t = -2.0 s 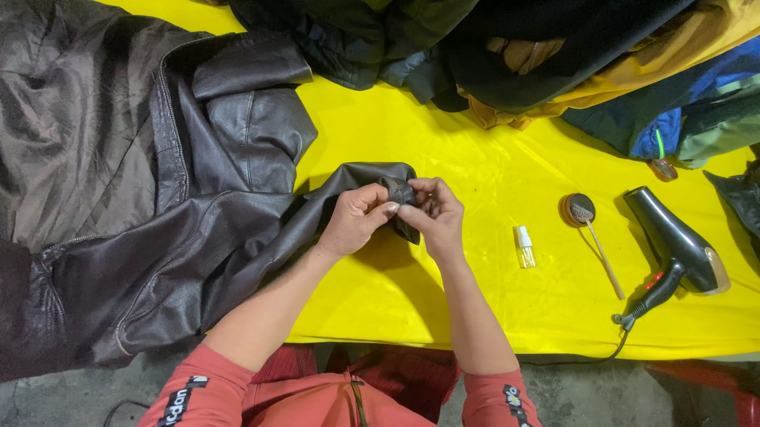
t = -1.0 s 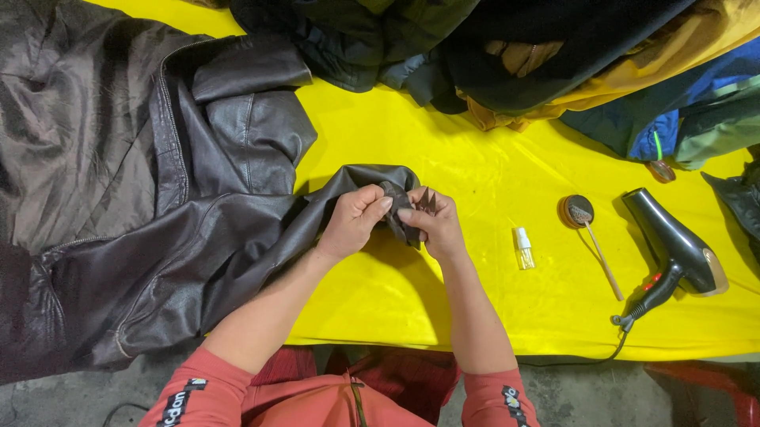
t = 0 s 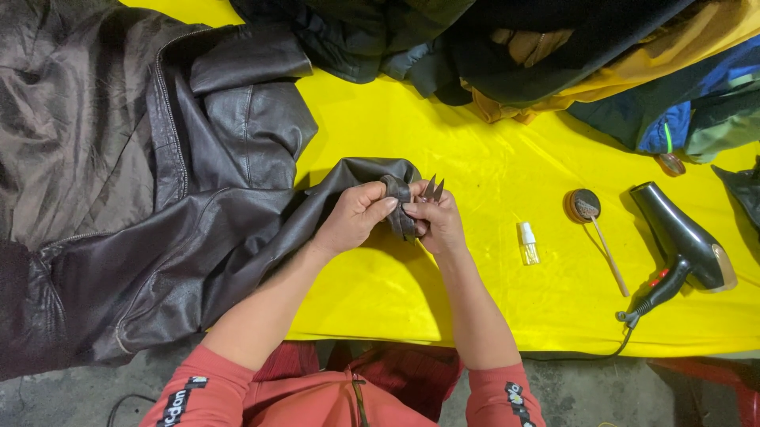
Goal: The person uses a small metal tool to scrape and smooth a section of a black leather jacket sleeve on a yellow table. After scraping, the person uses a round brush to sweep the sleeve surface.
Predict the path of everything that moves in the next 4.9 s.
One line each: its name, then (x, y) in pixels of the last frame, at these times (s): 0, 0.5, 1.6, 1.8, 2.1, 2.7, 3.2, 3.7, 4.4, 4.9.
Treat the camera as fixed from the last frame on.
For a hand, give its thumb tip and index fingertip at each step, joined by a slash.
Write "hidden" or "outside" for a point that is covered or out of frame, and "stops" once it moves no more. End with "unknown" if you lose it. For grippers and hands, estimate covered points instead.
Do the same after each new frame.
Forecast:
small metal thread snips: (430, 197) (429, 189) (428, 196) (424, 199) (424, 197) (423, 198) (426, 197) (428, 199) (427, 202) (406, 207)
left hand: (406, 193)/(395, 214) (391, 194)/(377, 215) (391, 191)/(380, 212) (394, 195)/(379, 213) (390, 191)/(378, 210) (395, 188)/(377, 204) (390, 192)/(377, 212) (390, 191)/(383, 210) (390, 195)/(387, 209) (384, 189)/(383, 201)
right hand: (406, 208)/(407, 197) (413, 185)/(406, 191) (408, 201)/(411, 197) (400, 203)/(406, 199) (404, 199)/(405, 203) (400, 202)/(404, 200) (407, 199)/(409, 201) (405, 194)/(407, 195) (405, 199)/(410, 186) (395, 212)/(393, 187)

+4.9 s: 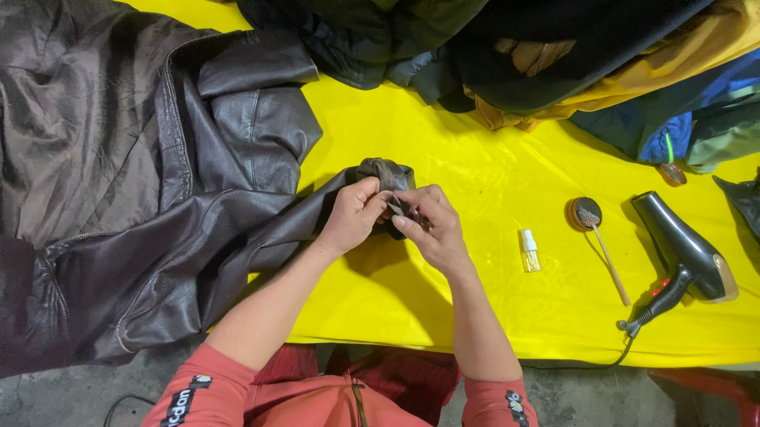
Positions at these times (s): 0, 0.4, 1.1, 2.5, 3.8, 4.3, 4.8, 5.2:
small metal thread snips: (408, 212) (414, 210) (427, 212) (434, 196) (430, 202) (427, 211) (412, 207) (416, 207)
left hand: (387, 194)/(386, 206) (392, 196)/(391, 210) (394, 200)/(391, 215) (381, 177)/(368, 172) (396, 196)/(388, 213) (390, 195)/(374, 212) (385, 190)/(377, 210) (387, 194)/(395, 204)
right hand: (398, 217)/(396, 192) (401, 205)/(404, 190) (410, 203)/(408, 196) (415, 198)/(417, 194) (405, 205)/(411, 200) (419, 211)/(421, 193) (402, 207)/(404, 189) (403, 206)/(403, 188)

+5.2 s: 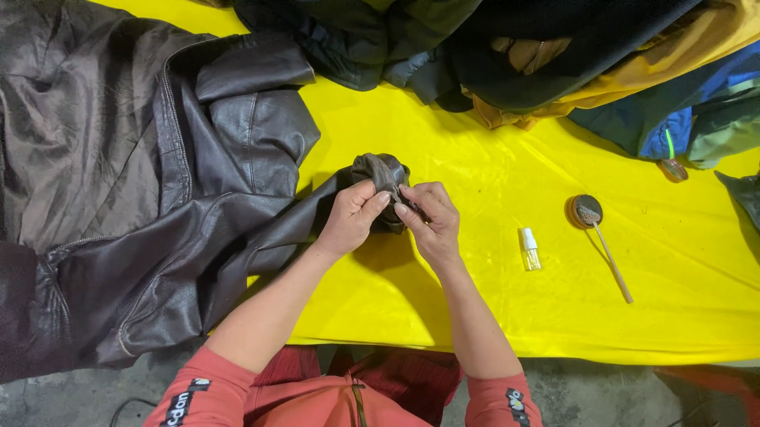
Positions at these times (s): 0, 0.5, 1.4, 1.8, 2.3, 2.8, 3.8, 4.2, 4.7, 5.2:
small metal thread snips: (413, 206) (422, 208) (420, 210) (451, 192) (447, 194) (427, 200) (419, 207) (415, 208) (427, 203) (432, 204)
left hand: (385, 194)/(393, 204) (385, 196)/(393, 206) (381, 186)/(376, 208) (366, 163)/(355, 142) (406, 231)/(392, 220) (398, 201)/(397, 191) (380, 177)/(378, 180) (389, 190)/(380, 186) (402, 211)/(398, 202) (403, 209)/(398, 202)
right hand: (400, 206)/(401, 188) (406, 202)/(406, 188) (396, 203)/(409, 201) (441, 203)/(430, 193) (435, 178)/(428, 162) (405, 198)/(403, 191) (402, 199)/(402, 206) (397, 202)/(394, 211) (399, 207)/(406, 181) (405, 211)/(406, 177)

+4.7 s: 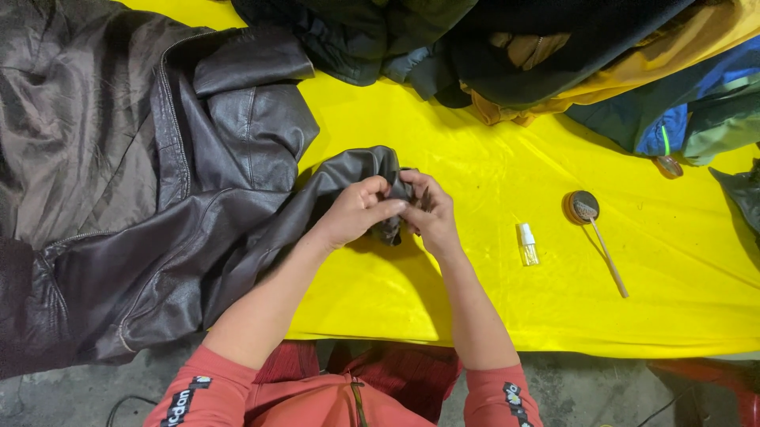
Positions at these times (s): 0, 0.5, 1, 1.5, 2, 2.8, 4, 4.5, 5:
small metal thread snips: (425, 200) (430, 201) (442, 189) (446, 196) (449, 195) (429, 202) (449, 194) (424, 198) (420, 198)
left hand: (400, 208)/(396, 199) (401, 206)/(396, 199) (371, 179)/(376, 176) (363, 168)/(370, 166) (372, 188)/(382, 183) (380, 180)/(381, 184) (401, 196)/(404, 206) (384, 180)/(389, 191) (398, 197)/(392, 197)
right hand: (396, 204)/(404, 177) (402, 208)/(404, 174) (424, 185)/(419, 175) (433, 190)/(428, 186) (435, 193)/(426, 191) (404, 208)/(412, 195) (435, 177)/(442, 176) (402, 192)/(405, 191) (399, 195)/(398, 197)

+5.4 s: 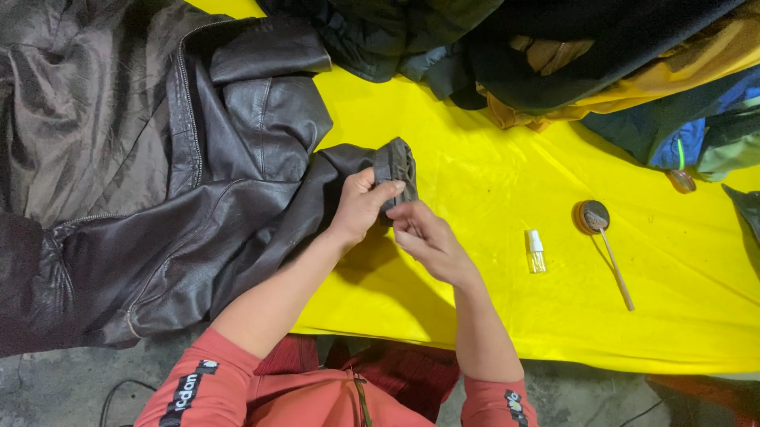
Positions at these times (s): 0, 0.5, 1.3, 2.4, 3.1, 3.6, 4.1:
small metal thread snips: (412, 230) (411, 217) (413, 216) (439, 203) (436, 197) (443, 212) (424, 205)
left hand: (400, 185)/(398, 185) (393, 169)/(389, 171) (389, 170)/(387, 175) (404, 191)/(401, 195) (408, 185)/(416, 198) (403, 209)/(401, 200) (410, 212)/(405, 199)
right hand: (400, 233)/(391, 214) (400, 217)/(398, 189) (397, 207)/(394, 191) (422, 192)/(423, 187) (420, 191)/(420, 196) (433, 210)/(432, 190) (411, 208)/(413, 190)

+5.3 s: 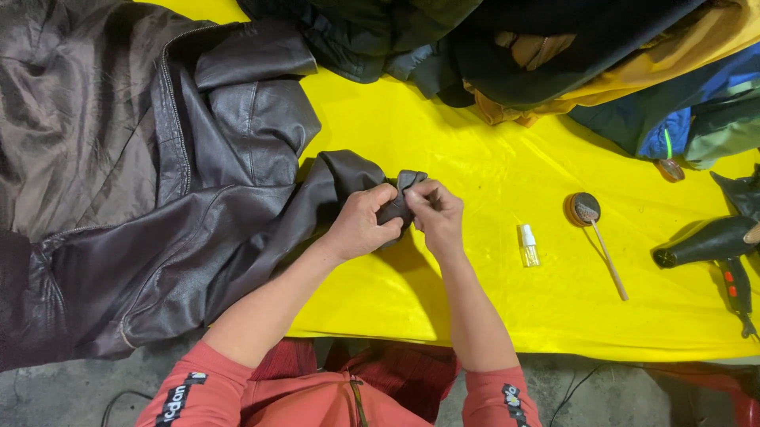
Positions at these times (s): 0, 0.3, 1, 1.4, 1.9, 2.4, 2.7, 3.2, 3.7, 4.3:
small metal thread snips: (430, 202) (419, 206) (427, 198) (428, 205) (425, 212) (424, 214) (437, 206) (422, 222) (427, 222) (430, 219)
right hand: (410, 196)/(408, 193) (392, 204)/(403, 191) (408, 192)/(406, 198) (416, 190)/(413, 200) (402, 206)/(403, 190) (401, 210)/(401, 206) (426, 190)/(424, 184) (404, 209)/(404, 208) stops

